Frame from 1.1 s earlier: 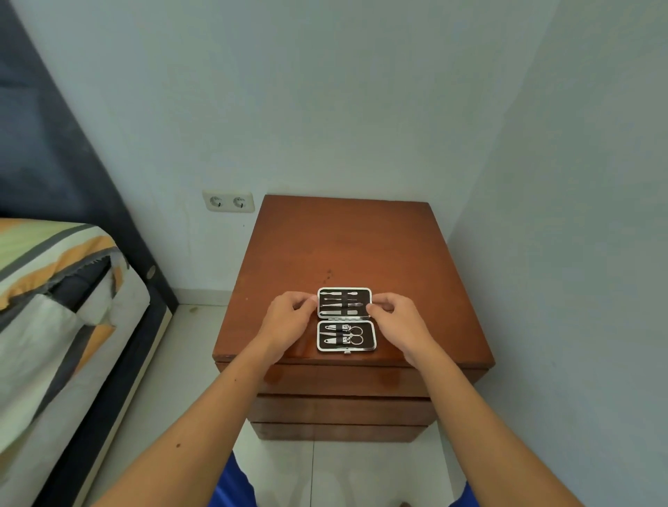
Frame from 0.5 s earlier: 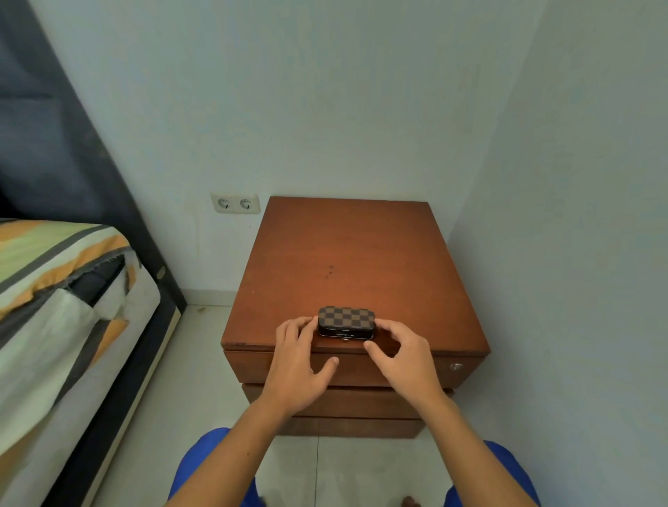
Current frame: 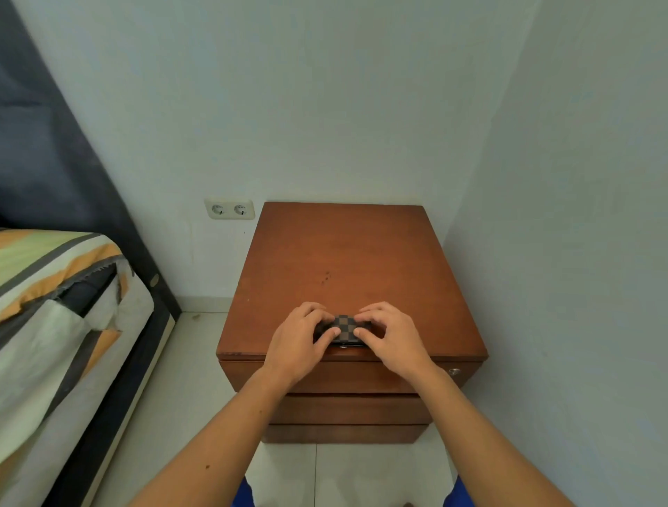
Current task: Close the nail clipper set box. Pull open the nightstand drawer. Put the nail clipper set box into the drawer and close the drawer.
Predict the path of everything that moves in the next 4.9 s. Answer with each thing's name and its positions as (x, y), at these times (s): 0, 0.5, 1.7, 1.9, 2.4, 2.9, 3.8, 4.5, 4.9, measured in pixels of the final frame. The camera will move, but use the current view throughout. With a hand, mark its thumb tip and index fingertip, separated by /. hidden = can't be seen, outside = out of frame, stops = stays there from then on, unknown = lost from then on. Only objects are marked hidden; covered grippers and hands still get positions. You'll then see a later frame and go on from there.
wooden nightstand drawer: (349, 377) (349, 377) (349, 379) (348, 386) (351, 406) (351, 448) stops
left hand: (337, 327)/(332, 314) (335, 333)/(330, 322) (269, 365)/(229, 343) (267, 370)/(229, 349) (259, 409)/(216, 385) (238, 484)/(197, 448) (290, 390)/(264, 347) (310, 304)/(297, 280) (310, 304)/(297, 280)
right hand: (357, 329)/(354, 320) (357, 335)/(356, 328) (432, 367)/(474, 351) (434, 373)/(476, 356) (448, 412)/(491, 391) (468, 486)/(515, 455) (402, 401)/(433, 352) (342, 349)/(343, 310) (339, 358)/(342, 321)

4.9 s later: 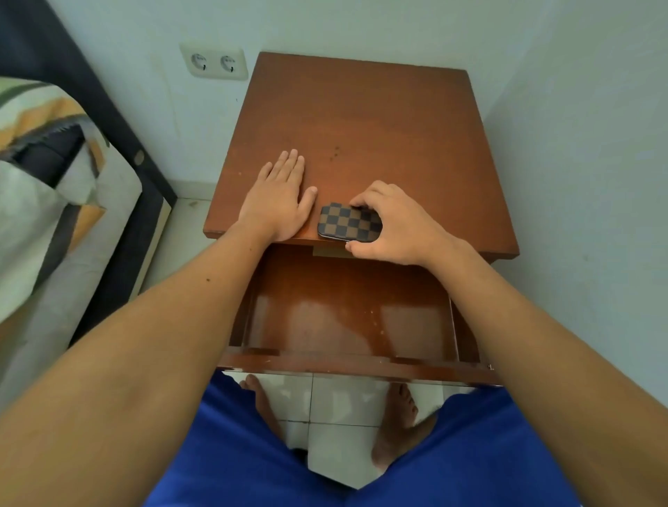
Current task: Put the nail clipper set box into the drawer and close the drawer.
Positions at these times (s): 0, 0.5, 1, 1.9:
checkered nail clipper set box: (350, 223) (348, 308) (342, 307) (342, 302)
right hand: (347, 245)/(352, 205) (343, 331)/(345, 284) (343, 330)/(344, 289) (326, 363)/(336, 253)

